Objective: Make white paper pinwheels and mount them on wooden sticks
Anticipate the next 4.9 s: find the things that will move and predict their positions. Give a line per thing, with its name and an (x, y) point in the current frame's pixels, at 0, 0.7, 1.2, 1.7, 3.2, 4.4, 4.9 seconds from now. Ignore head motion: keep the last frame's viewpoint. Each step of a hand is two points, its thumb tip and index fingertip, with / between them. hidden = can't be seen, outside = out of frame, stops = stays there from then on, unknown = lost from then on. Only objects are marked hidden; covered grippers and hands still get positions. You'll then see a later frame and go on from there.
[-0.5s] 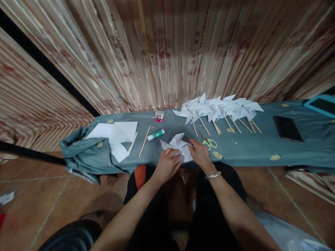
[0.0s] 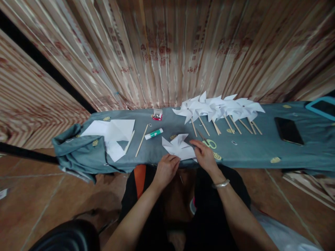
right hand: (195, 148)/(188, 143) (186, 153)/(187, 155) (182, 153)/(182, 155) (181, 153)/(183, 156) (182, 155)/(178, 153) (182, 156)/(178, 153) (182, 151)/(179, 151)

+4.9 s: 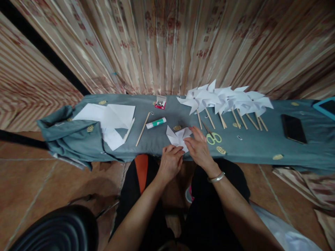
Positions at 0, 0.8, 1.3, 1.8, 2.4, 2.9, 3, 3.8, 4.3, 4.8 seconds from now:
left hand: (181, 157)/(186, 154) (181, 157)/(187, 154) (181, 157)/(186, 154) (181, 157)/(186, 154) (180, 158)/(186, 154) (175, 156)/(178, 155) (175, 156)/(177, 156) (174, 155)/(173, 145) (164, 141)/(173, 145) (168, 134)/(174, 135)
right hand: (186, 142)/(182, 142) (182, 139)/(181, 141) (182, 140)/(181, 141) (188, 145)/(182, 142) (187, 151)/(180, 144) (185, 154)/(179, 143) (185, 155)/(179, 143) (183, 151)/(179, 143) (187, 148)/(177, 143) (173, 155)/(175, 138)

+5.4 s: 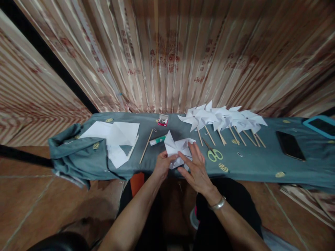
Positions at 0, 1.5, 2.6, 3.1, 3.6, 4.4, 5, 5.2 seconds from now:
white paper pinwheel: (178, 150) (144, 142) (142, 137) (144, 137) (145, 136) (155, 134) (168, 135) (169, 135)
small clear and red thumbtack box: (163, 121) (163, 121) (161, 114) (161, 116) (163, 113) (165, 116) (166, 119) (166, 119)
left hand: (180, 155)/(178, 152) (147, 144)/(143, 141) (144, 140)/(141, 138) (146, 139)/(143, 137) (148, 138)/(144, 137) (158, 138)/(153, 135) (172, 138)/(167, 136) (172, 139)/(167, 136)
right hand: (179, 167)/(178, 153) (193, 158)/(189, 151) (162, 120)/(162, 120) (161, 121)/(162, 121) (163, 121)/(163, 121) (183, 150)/(183, 150) stops

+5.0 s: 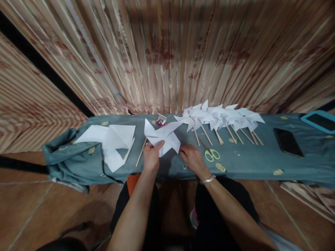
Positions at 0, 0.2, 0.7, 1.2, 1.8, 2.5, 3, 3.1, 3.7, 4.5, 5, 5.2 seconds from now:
white paper pinwheel: (163, 137) (164, 137) (174, 140) (179, 141) (179, 141) (179, 142) (179, 142) (179, 142) (178, 142) (178, 142) (180, 144) (181, 145)
left hand: (166, 141)/(161, 138) (167, 141)/(162, 138) (175, 144)/(173, 141) (181, 145)/(179, 142) (181, 146)/(179, 142) (181, 147)/(180, 142) (181, 147)/(180, 143) stops
right hand: (180, 152)/(179, 152) (182, 153)/(179, 154) (183, 149)/(183, 150) (183, 147)/(183, 148) (183, 148)/(183, 147) (183, 149)/(183, 149) (182, 148)/(183, 149) (182, 148)/(183, 149) (182, 148)/(182, 149) (181, 147)/(186, 137) (182, 148)/(183, 144) (182, 149)/(183, 144)

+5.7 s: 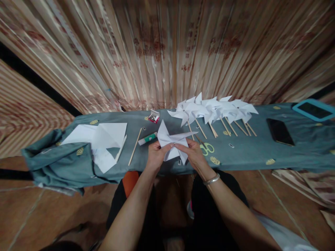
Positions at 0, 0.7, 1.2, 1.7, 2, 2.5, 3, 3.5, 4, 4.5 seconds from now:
wooden stick: (135, 146) (135, 146) (135, 146) (135, 146) (135, 146) (135, 146) (135, 146) (135, 144) (136, 142) (136, 136)
left hand: (176, 145)/(172, 142) (176, 146)/(172, 142) (176, 146)/(172, 143) (176, 146)/(172, 143) (176, 146)/(172, 142) (176, 148)/(172, 144) (169, 146)/(169, 145) (135, 145)/(134, 140) (136, 145)/(138, 138) (137, 140)/(138, 136)
right hand: (175, 145)/(175, 140) (175, 146)/(176, 144) (175, 146)/(176, 145) (174, 146)/(175, 145) (175, 145)/(176, 145) (174, 146)/(175, 145) (172, 147)/(173, 145) (178, 141)/(178, 139) (181, 142)/(181, 139) (181, 145)/(180, 143)

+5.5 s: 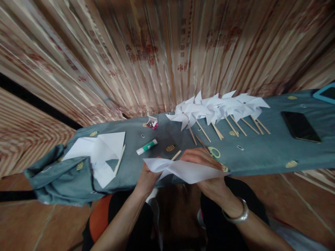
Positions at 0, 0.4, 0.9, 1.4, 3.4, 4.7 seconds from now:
white paper pinwheel: (181, 168) (179, 167) (180, 167) (177, 151) (169, 170) (170, 169)
wooden stick: (172, 159) (175, 158) (177, 157) hidden (171, 217) (177, 210)
left hand: (170, 167)/(168, 164) (169, 168)/(168, 162) (171, 168)/(169, 166) (167, 172)/(168, 174) (174, 201)/(178, 198) (177, 204)/(189, 207)
right hand: (185, 165)/(180, 162) (186, 163)/(180, 161) (184, 162)/(180, 161) (178, 151)/(178, 150) (170, 170)/(171, 162) (171, 171)/(174, 167)

